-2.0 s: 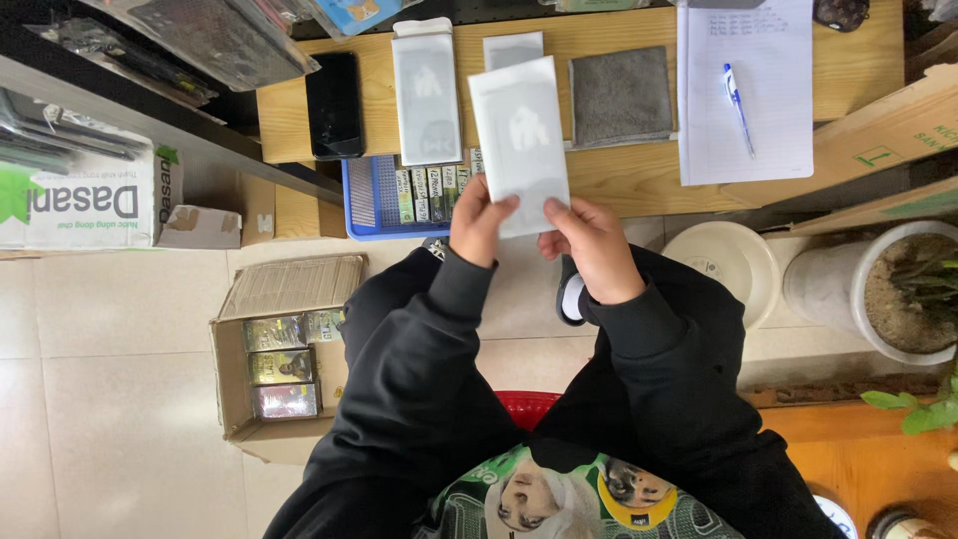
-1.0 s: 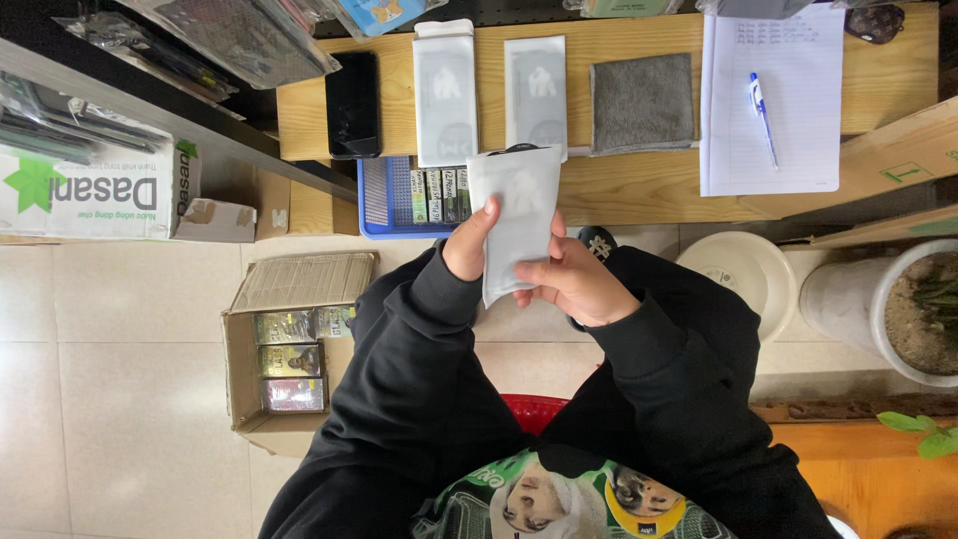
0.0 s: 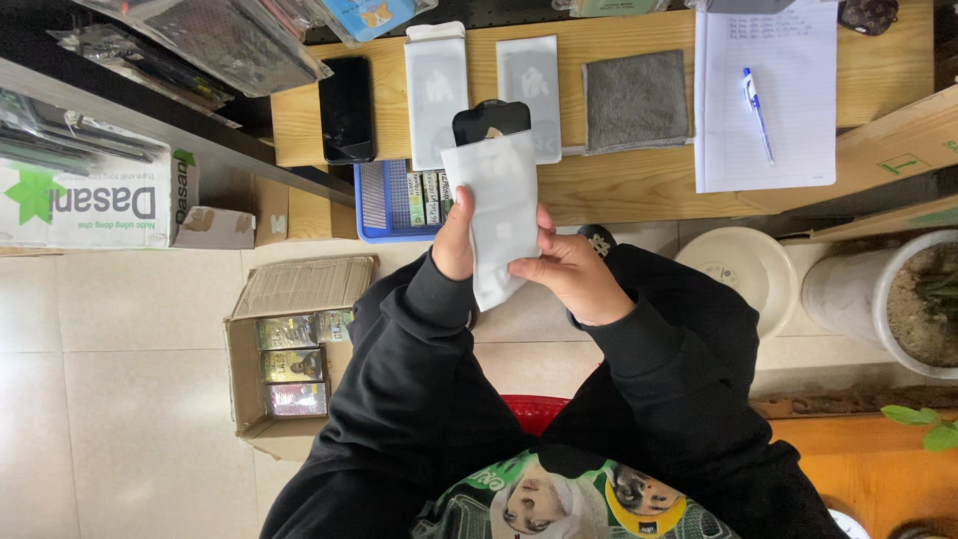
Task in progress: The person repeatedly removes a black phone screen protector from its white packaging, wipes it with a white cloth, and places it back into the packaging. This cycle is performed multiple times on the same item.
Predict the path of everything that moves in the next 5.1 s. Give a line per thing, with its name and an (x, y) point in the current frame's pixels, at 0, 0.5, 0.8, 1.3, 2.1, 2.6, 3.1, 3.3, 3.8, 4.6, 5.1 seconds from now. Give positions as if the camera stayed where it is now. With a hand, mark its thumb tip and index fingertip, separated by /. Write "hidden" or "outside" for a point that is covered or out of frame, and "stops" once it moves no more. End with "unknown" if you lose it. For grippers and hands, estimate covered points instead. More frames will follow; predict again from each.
white translucent packaging sleeve: (497, 219) (519, 239) (575, 305) (579, 312) (558, 314) (543, 269) (530, 256) (511, 244) (454, 216) (518, 263) (470, 226)
black screen protector with gorilla logo: (493, 126) (530, 141) (617, 225) (628, 225) (606, 236) (560, 261) (540, 248) (521, 235) (471, 205) (535, 263) (490, 214)
left hand: (454, 189)/(550, 227) (486, 204)/(570, 250) (554, 268)/(621, 339) (560, 283)/(620, 362) (554, 251)/(632, 288) (527, 223)/(605, 260) (509, 217)/(562, 215) (489, 204)/(547, 193) (423, 177)/(505, 167) (527, 224)/(575, 253) (451, 178)/(521, 177)
right hand: (499, 266)/(495, 263) (621, 193)/(595, 177) (683, 220)/(604, 170) (704, 214)/(631, 164) (677, 176)/(629, 147) (624, 199)/(587, 184) (568, 259)/(547, 194) (533, 290)/(503, 230) (485, 349)/(451, 304) (576, 261)/(554, 198) (486, 355)/(449, 302)

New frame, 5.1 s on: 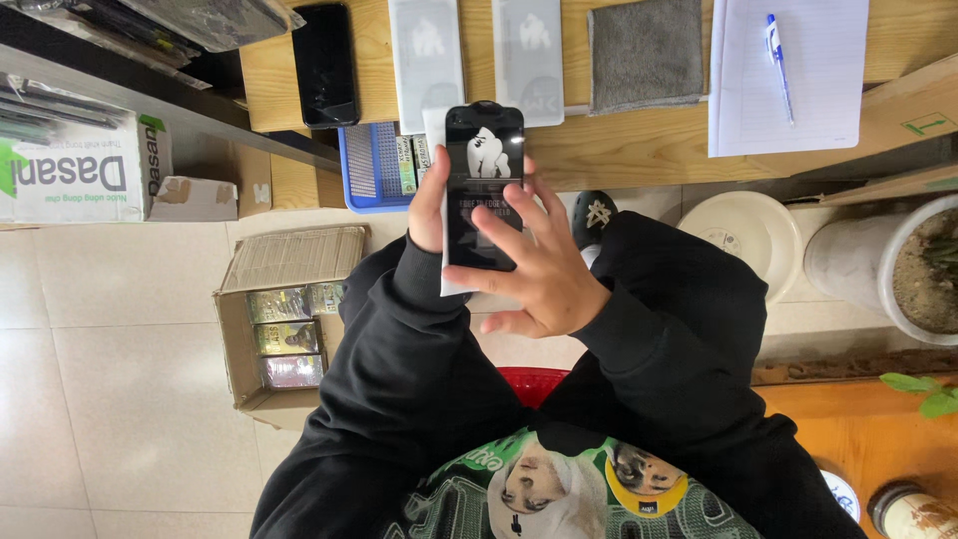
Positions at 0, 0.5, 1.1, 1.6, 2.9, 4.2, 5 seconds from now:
white translucent packaging sleeve: (464, 199) (496, 218) (512, 244) (465, 196) (512, 242) (483, 198) (445, 175)
black screen protector with gorilla logo: (485, 186) (510, 209) (533, 241) (483, 182) (527, 236) (499, 201) (454, 180)
left hand: (443, 146)/(520, 145) (468, 158)/(540, 161) (517, 204)/(569, 243) (440, 153)/(516, 156) (510, 202)/(567, 226) (455, 157)/(497, 143) (395, 142)/(489, 128)
right hand: (482, 340)/(442, 284) (509, 294)/(471, 236) (578, 244)/(554, 168) (477, 335)/(441, 273) (577, 236)/(563, 159) (540, 231)/(532, 150) (495, 292)/(492, 203)

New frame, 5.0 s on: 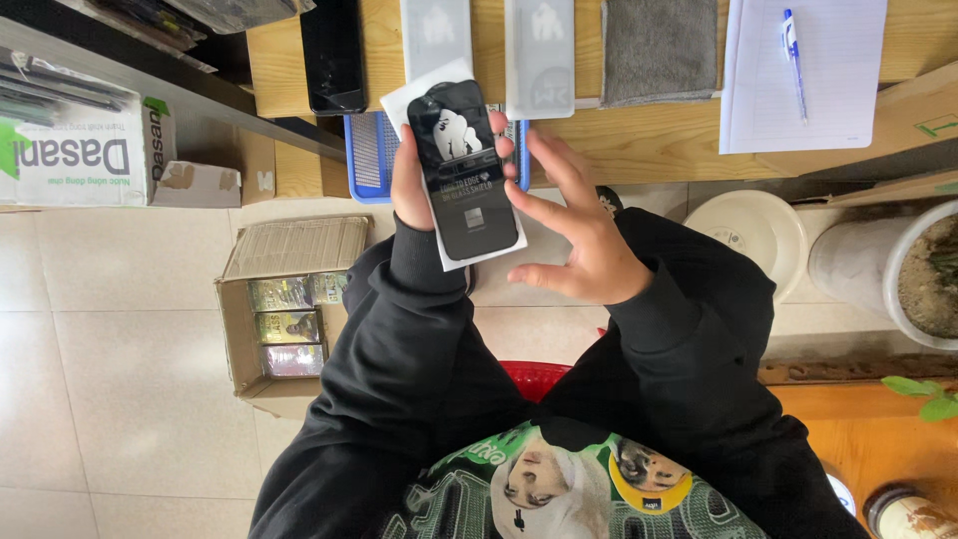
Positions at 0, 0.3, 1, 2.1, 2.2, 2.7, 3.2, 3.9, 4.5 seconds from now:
white translucent packaging sleeve: (454, 166) (422, 155) (443, 162) (442, 162) (442, 162) (473, 177) (529, 205) (529, 189) (514, 182)
black screen protector with gorilla logo: (463, 171) (433, 157) (453, 157) (456, 158) (457, 160) (508, 188) (553, 205) (575, 213) (607, 213)
left hand: (404, 132)/(500, 119) (373, 135)/(448, 104) (386, 135)/(471, 118) (386, 138)/(442, 112) (389, 136)/(452, 112) (484, 163)/(490, 129) (570, 244)/(557, 142) (576, 229)/(544, 124) (554, 202)/(520, 124)
right hand: (503, 285)/(503, 195) (508, 279)/(497, 226) (484, 292)/(475, 241) (507, 287)/(493, 232) (505, 293)/(489, 240) (522, 295)/(496, 239) (570, 250)/(546, 190) (628, 183)/(613, 120) (676, 172)/(611, 125)

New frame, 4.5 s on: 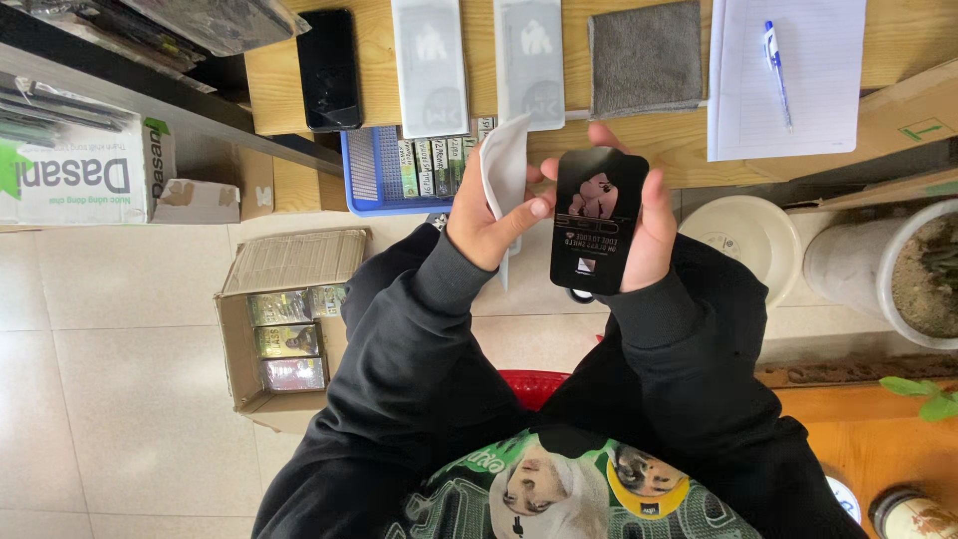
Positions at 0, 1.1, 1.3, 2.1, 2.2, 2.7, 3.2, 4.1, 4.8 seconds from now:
left hand: (544, 210)/(509, 136) (545, 190)/(513, 137) stops
right hand: (661, 180)/(597, 135) (647, 166)/(587, 135) (645, 162)/(585, 131) (651, 177)/(586, 142) (650, 180)/(587, 144) (647, 182)/(585, 145) (646, 184)/(584, 147) (648, 182)/(587, 146) (646, 164)/(589, 133)

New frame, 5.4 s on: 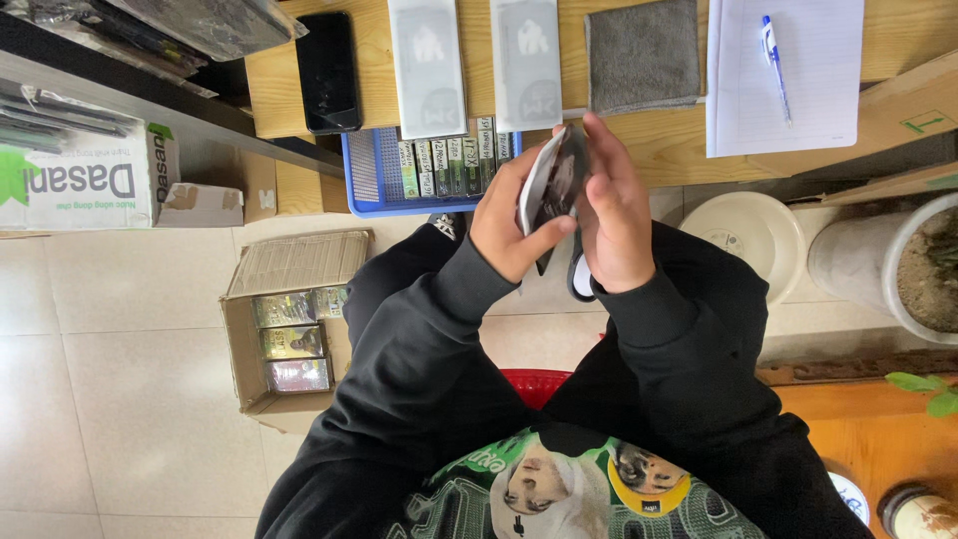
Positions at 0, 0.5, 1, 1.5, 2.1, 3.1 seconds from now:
white translucent packaging sleeve: (531, 198) (488, 217) stops
black screen protector with gorilla logo: (560, 195) (514, 187) stops
left hand: (582, 227)/(549, 146) (480, 190)/(547, 180) (462, 188)/(548, 180) stops
right hand: (597, 183)/(593, 123) (578, 191)/(558, 158) (569, 208)/(560, 172) stops

